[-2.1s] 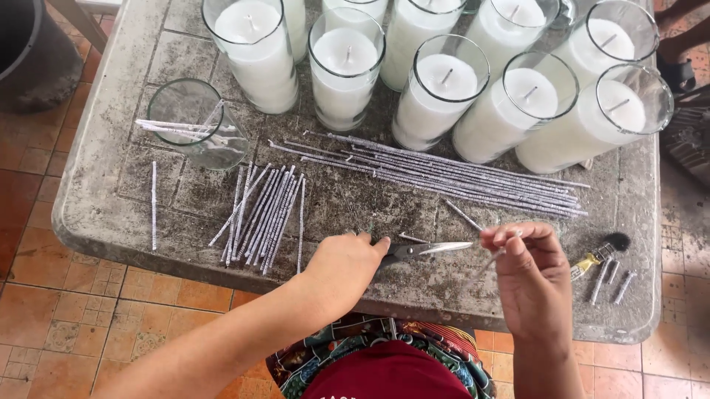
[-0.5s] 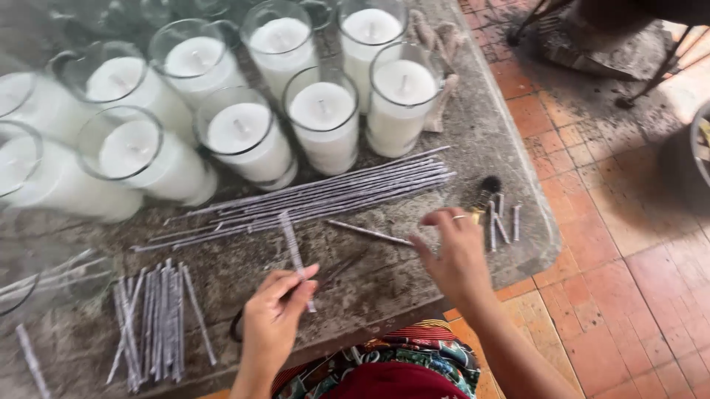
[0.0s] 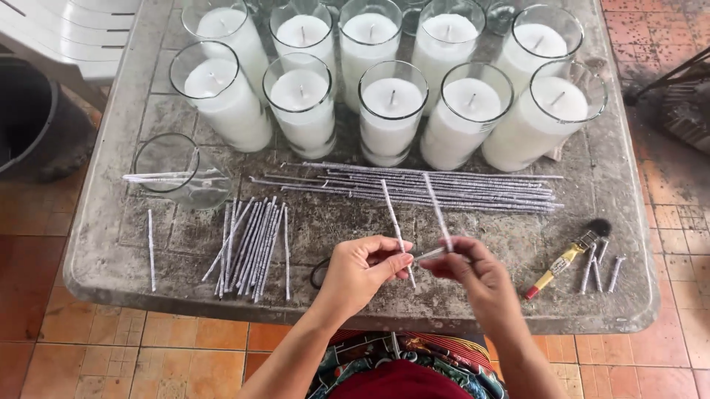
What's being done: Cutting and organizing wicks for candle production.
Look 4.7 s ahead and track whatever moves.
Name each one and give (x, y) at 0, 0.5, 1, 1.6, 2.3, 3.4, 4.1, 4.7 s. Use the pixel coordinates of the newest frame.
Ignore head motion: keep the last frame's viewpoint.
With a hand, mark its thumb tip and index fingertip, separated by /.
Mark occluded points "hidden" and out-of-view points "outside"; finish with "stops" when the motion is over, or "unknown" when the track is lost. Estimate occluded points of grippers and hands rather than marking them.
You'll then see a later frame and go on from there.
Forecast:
short white guide wick: (438, 213) (413, 223) (432, 224) (423, 232) (462, 219) (640, 258) (423, 249) (428, 238)
short white wick piece: (398, 234) (409, 223) (428, 224) (420, 232) hidden hidden hidden hidden
white wick with bent tip: hidden hidden hidden hidden hidden hidden (410, 191) (435, 151)
left hand: (410, 259)/(413, 246) (413, 256)/(407, 255) (437, 294)/(418, 241) (429, 312)/(413, 263) (203, 248)/(209, 239) (388, 190)/(397, 185) (370, 169)/(341, 128) (435, 313)/(410, 210)
right hand: (453, 254)/(445, 243) (413, 272)/(405, 246) (423, 259)/(419, 228) (419, 277)/(411, 248) (462, 254)/(454, 231) (594, 268)/(581, 266) (431, 280)/(415, 266) (430, 275)/(415, 265)

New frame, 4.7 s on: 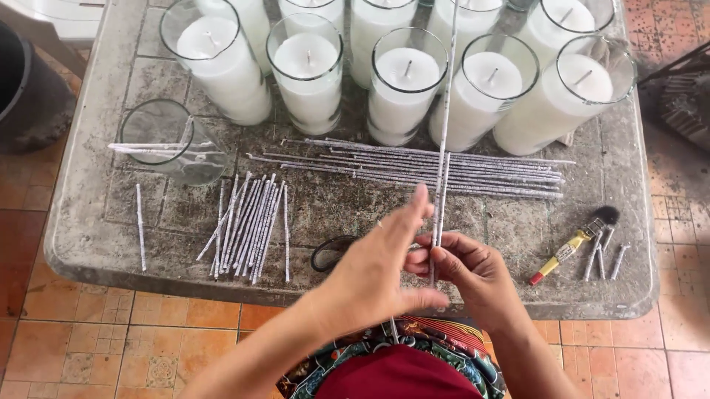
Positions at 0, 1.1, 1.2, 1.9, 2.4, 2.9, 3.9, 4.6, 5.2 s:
black-handled scissors: (361, 253) (361, 253) (361, 253) (361, 253) (361, 253) (361, 253) (362, 284) (399, 263) (395, 227)
short white guide wick: (442, 217) (387, 278) (389, 277) (432, 226) (449, 207) stops
white wick with bent tip: (446, 127) (290, 183) (289, 183) (297, 205) (338, 217) (385, 188) (395, 194) (386, 202) (384, 175)
left hand: (440, 296)/(420, 188) (353, 237)/(360, 251) (352, 238)/(359, 252) (362, 239)/(362, 250) (399, 234)/(396, 237) (419, 241)/(427, 233) (328, 323)/(332, 316) (375, 301)/(373, 293) (390, 273)/(391, 244)
right hand: (435, 258)/(419, 247) (431, 307)/(413, 300) (432, 308)/(414, 299) (469, 251)/(462, 225) (416, 242)/(400, 227) (462, 207)/(448, 190) (449, 227)/(454, 223) (443, 243)/(443, 246) (481, 224)/(478, 212)

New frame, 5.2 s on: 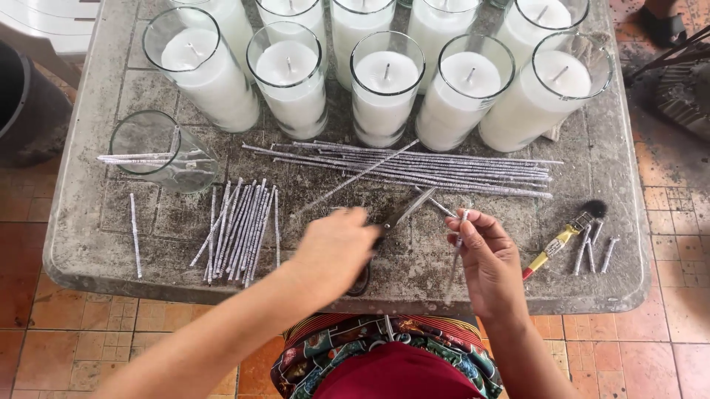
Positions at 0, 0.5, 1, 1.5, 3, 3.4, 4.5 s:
short white guide wick: (446, 209) (434, 214) (421, 218) (445, 206) (401, 234) (394, 230) (417, 240)
white wick with bent tip: (362, 174) (362, 174) (362, 174) (362, 174) (344, 202) (376, 178) (414, 191)
short white wick piece: (457, 253) (406, 227) (416, 216) (442, 207) (257, 214) stops
left hand: (379, 277)/(380, 248) (407, 230)/(410, 226) (422, 231)/(421, 213) (444, 280)/(438, 216) (332, 193)/(347, 191) (390, 214)/(384, 183) (426, 322)/(405, 208)
right hand: (465, 225)/(463, 214) (489, 220)/(495, 224) (432, 243)/(421, 222) (443, 232)/(430, 221) (426, 253)/(415, 228) (410, 257)/(390, 253) (426, 274)/(411, 265)

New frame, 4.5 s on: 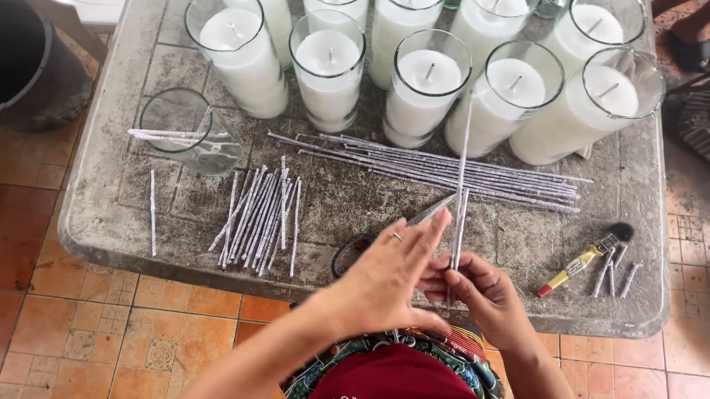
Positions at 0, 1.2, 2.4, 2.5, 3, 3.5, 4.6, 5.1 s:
black-handled scissors: (388, 237) (388, 237) (394, 237) (393, 240) (375, 269) (385, 264) (367, 225) (367, 225)
short white guide wick: (458, 245) (416, 289) (465, 222) (465, 222) (465, 222) (465, 222) (465, 222) (482, 219)
white wick with bent tip: (460, 194) (408, 256) (427, 210) (430, 222) (419, 198) (397, 215) (393, 181) (393, 181)
short white wick piece: hidden hidden hidden hidden hidden hidden (452, 265) (458, 225)
left hand: (450, 328)/(442, 210) (393, 241)/(389, 246) (360, 270)/(379, 233) (355, 271)/(377, 228) (358, 311)/(358, 299) (366, 304)/(376, 307) (419, 241)/(422, 236) (442, 264)/(443, 240)
right hand: (452, 278)/(436, 268) (444, 309)/(420, 299) (448, 210)/(438, 200) (446, 209)/(438, 195) (440, 220)/(441, 222) (426, 237)/(428, 237) (477, 217)/(492, 205) (526, 245)/(526, 228)

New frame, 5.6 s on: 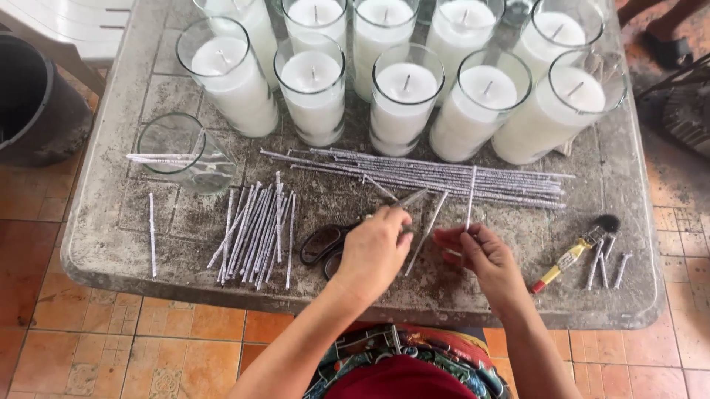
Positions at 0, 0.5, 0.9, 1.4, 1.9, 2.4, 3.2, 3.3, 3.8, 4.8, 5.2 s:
short white guide wick: (469, 213) (437, 237) (426, 232) (442, 216) (441, 219) (438, 220) (457, 225) stops
white wick with bent tip: (380, 188) (380, 188) (380, 188) (380, 188) (380, 188) (380, 188) (380, 188) (380, 188) (380, 188) (378, 196) (369, 171)
short white wick piece: (427, 233) (428, 251) (422, 233) (437, 215) (435, 217) (431, 215) (262, 212) (262, 212) (262, 212) hidden hidden
left hand: (410, 237)/(408, 223) (414, 253)/(417, 255) (426, 229)/(408, 179) (448, 284)/(434, 215) (440, 281)/(430, 216) (440, 286)/(426, 214) (346, 252)/(341, 242) (376, 259)/(369, 252) (401, 270)/(385, 263) (363, 200)/(377, 196) (360, 191)/(365, 174)
right hand: (465, 236)/(447, 234) (455, 258)/(445, 238) (429, 266)/(412, 257) (440, 255)/(431, 245) (434, 258)/(420, 247) (429, 259)/(417, 247) (422, 264)/(421, 247) (404, 272)/(399, 250) (407, 270)/(399, 261) (440, 281)/(435, 297) (461, 268)/(452, 287)

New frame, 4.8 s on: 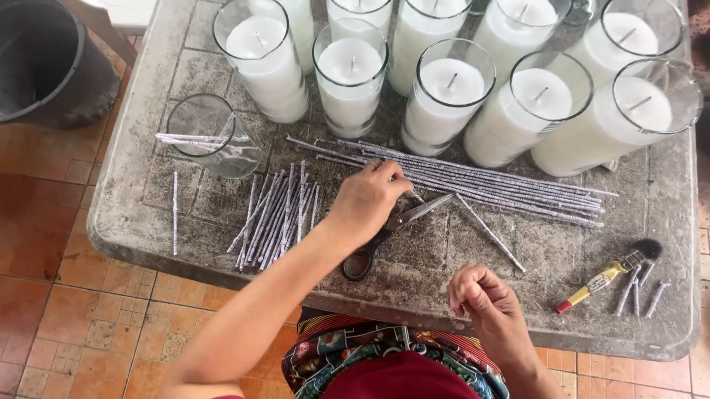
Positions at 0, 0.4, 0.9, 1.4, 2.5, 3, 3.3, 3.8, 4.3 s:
short white guide wick: (490, 233) (490, 233) (490, 233) (490, 233) (682, 258) (570, 257) (510, 257) (469, 253) (512, 237)
white wick with bent tip: (410, 191) (406, 165) (275, 199) (153, 231) (173, 229) stops
long white wick: hidden hidden hidden hidden (418, 170) (294, 147) (442, 164) (470, 139) (538, 128)
left hand: (393, 192)/(408, 190) (393, 184)/(399, 166) (287, 246)/(296, 225) (147, 236)/(142, 219) (420, 175)/(438, 166) (383, 162)/(396, 157) (439, 153)/(445, 145) (486, 148)/(474, 111) (499, 321)/(505, 254)
right hand: (469, 285)/(461, 301) (492, 274)/(479, 292) (494, 258)/(486, 264) unknown

